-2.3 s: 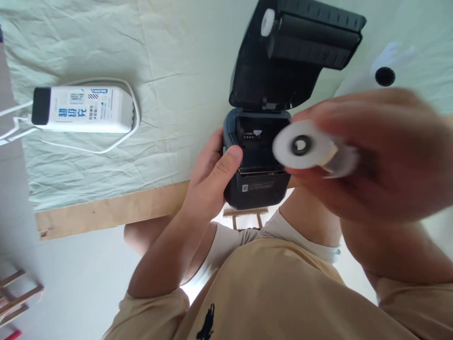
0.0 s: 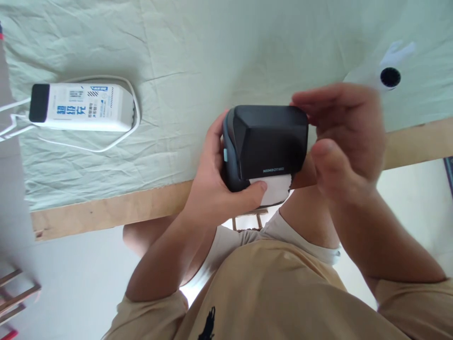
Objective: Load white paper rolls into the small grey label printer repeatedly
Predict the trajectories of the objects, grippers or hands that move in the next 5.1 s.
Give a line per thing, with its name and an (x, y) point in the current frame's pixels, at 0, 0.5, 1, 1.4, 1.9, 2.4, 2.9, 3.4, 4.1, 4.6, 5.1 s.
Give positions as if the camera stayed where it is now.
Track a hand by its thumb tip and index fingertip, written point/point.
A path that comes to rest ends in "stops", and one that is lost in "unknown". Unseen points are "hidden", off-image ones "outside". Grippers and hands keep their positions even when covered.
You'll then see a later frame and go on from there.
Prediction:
small grey label printer: (264, 154) (260, 155) (259, 154) (262, 154) (262, 155) (261, 152) (261, 152) (261, 151) (260, 153) (260, 154) (258, 161)
white paper roll with narrow core: (272, 189) (269, 185) (268, 180) (268, 160) (267, 148) (290, 130) (311, 114) stops
thin white paper roll with wide black core: (375, 80) (375, 80) (375, 80) (375, 80) (375, 80) (375, 80) (375, 80) (360, 93) (363, 91) (362, 91) (277, 144)
left hand: (269, 180)/(239, 123) (257, 135)/(256, 130) (228, 133)/(239, 137) (230, 131)/(244, 132) (256, 141)/(253, 129) (240, 140)/(256, 124) (238, 143)/(254, 123) (237, 147)/(258, 123) (236, 141)/(248, 119) (237, 144)/(254, 122) (237, 142)/(255, 130)

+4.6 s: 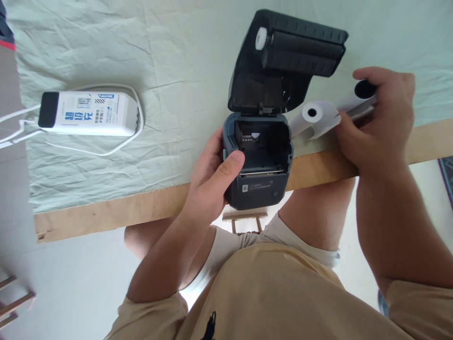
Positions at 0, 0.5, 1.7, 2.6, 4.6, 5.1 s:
thin white paper roll with wide black core: (352, 98) (271, 148) (261, 164) (266, 190) (392, 98) (378, 96)
left hand: (236, 148)/(252, 128) (236, 146)/(253, 134) (264, 185)/(242, 133) (234, 146)/(250, 135) (247, 148)/(253, 134) (242, 148)/(253, 133)
right hand: (328, 119)/(348, 78) (272, 156)/(268, 156) (294, 122)/(332, 1) (268, 157)/(305, 166) (347, 108)/(374, 86) (291, 128)/(304, 108)

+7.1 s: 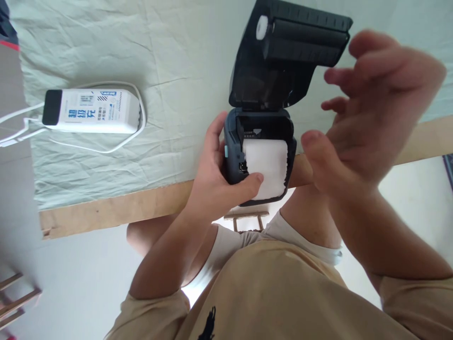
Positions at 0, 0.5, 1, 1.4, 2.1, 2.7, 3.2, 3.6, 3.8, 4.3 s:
white paper roll with narrow core: (265, 162) (265, 162) (270, 181) (273, 181) (262, 180) (261, 150) (295, 133) (316, 122) (302, 123) (297, 113)
left hand: (265, 173)/(233, 119) (263, 172)/(231, 114) (256, 153)/(246, 127) (232, 129)/(251, 118) (211, 134)/(231, 143) (222, 128)/(237, 141) (212, 121)/(244, 133) (209, 122)/(241, 136) (213, 121)/(243, 133) (212, 120)/(242, 136)

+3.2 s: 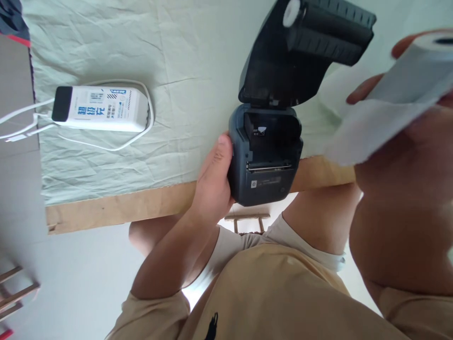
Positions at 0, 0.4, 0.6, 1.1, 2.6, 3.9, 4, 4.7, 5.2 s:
white paper roll with narrow core: (309, 136) (329, 126) (314, 126) (310, 116) stops
thin white paper roll with wide black core: (388, 95) (388, 95) (388, 95) (379, 98) (322, 141) (281, 183) (283, 186) (277, 178) (278, 179)
left hand: (223, 122)/(254, 135) (219, 123)/(251, 138) (224, 122)/(252, 134) (222, 121)/(252, 138) (257, 135)/(258, 134) (271, 177)/(254, 139) (271, 176)/(257, 136) (260, 150)/(258, 130) (222, 131)/(246, 139)

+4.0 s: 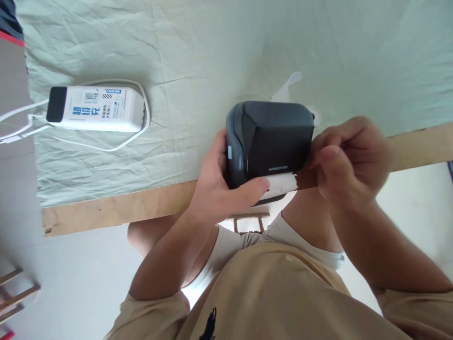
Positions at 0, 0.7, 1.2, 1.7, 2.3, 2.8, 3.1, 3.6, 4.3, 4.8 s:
white paper roll with narrow core: (314, 117) (314, 117) (314, 117) (314, 117) (314, 117) (314, 117) (314, 117) (314, 117) (311, 125) (314, 127)
thin white paper roll with wide black core: (279, 185) (273, 177) (273, 178) (271, 176) (268, 147) (429, 98) (406, 96) (372, 100) stops
left hand: (268, 175)/(253, 135) (256, 149)/(254, 129) (218, 130)/(242, 138) (224, 131)/(245, 141) (240, 132)/(257, 136) (258, 133)/(259, 137) (251, 132)/(260, 135) (237, 142)/(261, 133) stops
right hand: (320, 150)/(319, 160) (275, 151)/(309, 166) (290, 158)/(310, 163) (296, 150)/(326, 159) (271, 145)/(270, 137) (422, 85)/(376, 98) (356, 101)/(368, 92) (306, 137)/(322, 108) (296, 141)/(298, 108) (285, 141)/(296, 112)

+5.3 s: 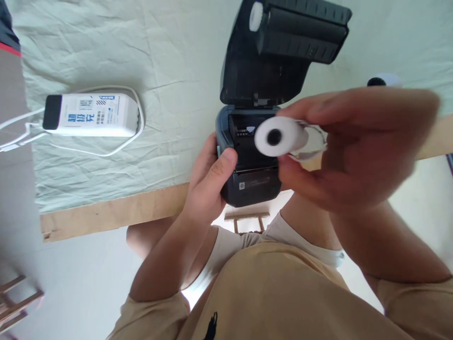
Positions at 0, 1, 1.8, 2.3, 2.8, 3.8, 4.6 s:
small grey label printer: (251, 153) (253, 150) (254, 152) (257, 151) (261, 146) (267, 145) (255, 141)
white paper roll with narrow core: (292, 136) (261, 159) (267, 180) (270, 188) (272, 191) (276, 188) (252, 129)
left hand: (221, 141)/(247, 137) (254, 173)/(235, 128) (241, 158)/(234, 128) (247, 161)/(240, 126) (255, 105)/(253, 97) (256, 126)/(255, 107) unknown

